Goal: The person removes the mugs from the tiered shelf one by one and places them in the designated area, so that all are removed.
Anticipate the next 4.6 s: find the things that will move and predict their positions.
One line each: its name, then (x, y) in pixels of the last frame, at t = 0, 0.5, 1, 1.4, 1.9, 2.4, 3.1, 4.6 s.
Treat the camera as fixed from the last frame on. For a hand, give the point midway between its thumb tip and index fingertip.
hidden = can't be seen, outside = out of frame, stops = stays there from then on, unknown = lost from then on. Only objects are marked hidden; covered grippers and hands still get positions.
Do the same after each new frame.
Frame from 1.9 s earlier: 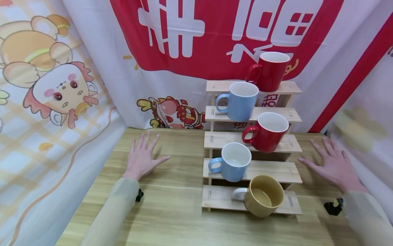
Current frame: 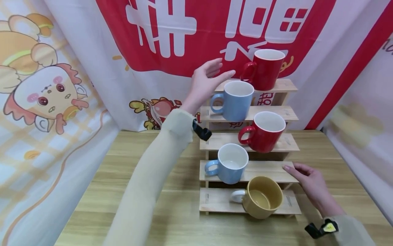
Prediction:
red mug: (266, 69) (266, 69) (260, 68) (239, 57) (197, 48) (154, 74) (160, 118) (176, 140)
left hand: (224, 66) (249, 68) (244, 62) (224, 51) (178, 44) (134, 74) (147, 122) (168, 143)

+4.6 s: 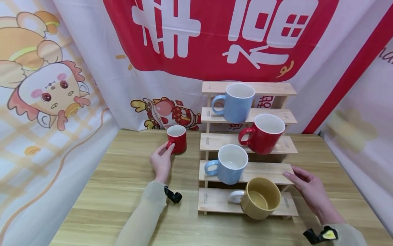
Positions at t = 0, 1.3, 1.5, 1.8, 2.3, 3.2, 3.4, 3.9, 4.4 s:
light blue mug: (238, 103) (238, 103) (238, 103) (238, 103) (238, 103) (238, 103) (238, 102) (224, 102) (192, 98)
left hand: (169, 142) (164, 124) (172, 113) (192, 103) (214, 100) (221, 96) (220, 97) (205, 97) (173, 98)

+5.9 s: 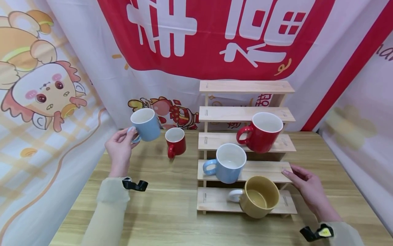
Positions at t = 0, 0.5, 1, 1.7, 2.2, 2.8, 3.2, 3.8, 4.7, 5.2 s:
light blue mug: (146, 124) (148, 132) (154, 136) (155, 137) stops
left hand: (132, 128) (136, 136) (143, 139) (146, 141) (147, 143) (142, 126) (169, 115) (224, 125) (244, 131) (246, 130)

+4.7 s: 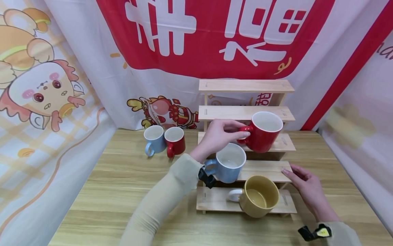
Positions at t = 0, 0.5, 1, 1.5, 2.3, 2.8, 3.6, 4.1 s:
red mug: (265, 131) (265, 131) (265, 131) (262, 125) (219, 107) (186, 110) (136, 120) (131, 130)
left hand: (244, 130) (245, 129) (245, 129) (241, 123) (197, 110) (167, 116) (122, 128) (120, 136)

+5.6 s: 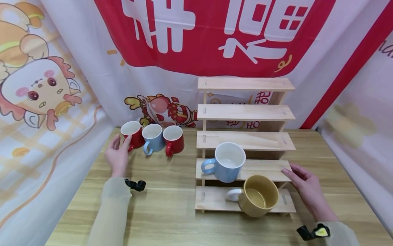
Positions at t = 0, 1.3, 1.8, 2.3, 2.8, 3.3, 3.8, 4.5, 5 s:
light blue mug: (229, 162) (230, 162) (230, 162) (229, 162) (219, 157) (163, 151) (122, 157) (117, 164) (118, 165)
left hand: (122, 134) (209, 162) (209, 161) (208, 162) (196, 159) (142, 160) (107, 167) (105, 174) (105, 160)

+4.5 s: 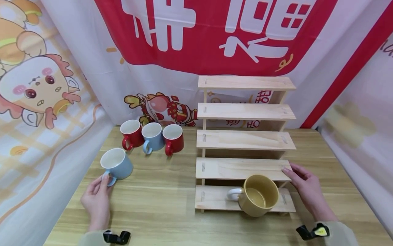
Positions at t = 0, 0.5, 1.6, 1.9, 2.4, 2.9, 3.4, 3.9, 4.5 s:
yellow mug with white handle: (259, 195) (259, 195) (259, 195) (259, 195) (259, 195) (260, 195) (242, 187) (177, 168) (147, 162)
left hand: (104, 173) (104, 159) (219, 181) (229, 188) (237, 192) (237, 192) (216, 187) (154, 176) (128, 172)

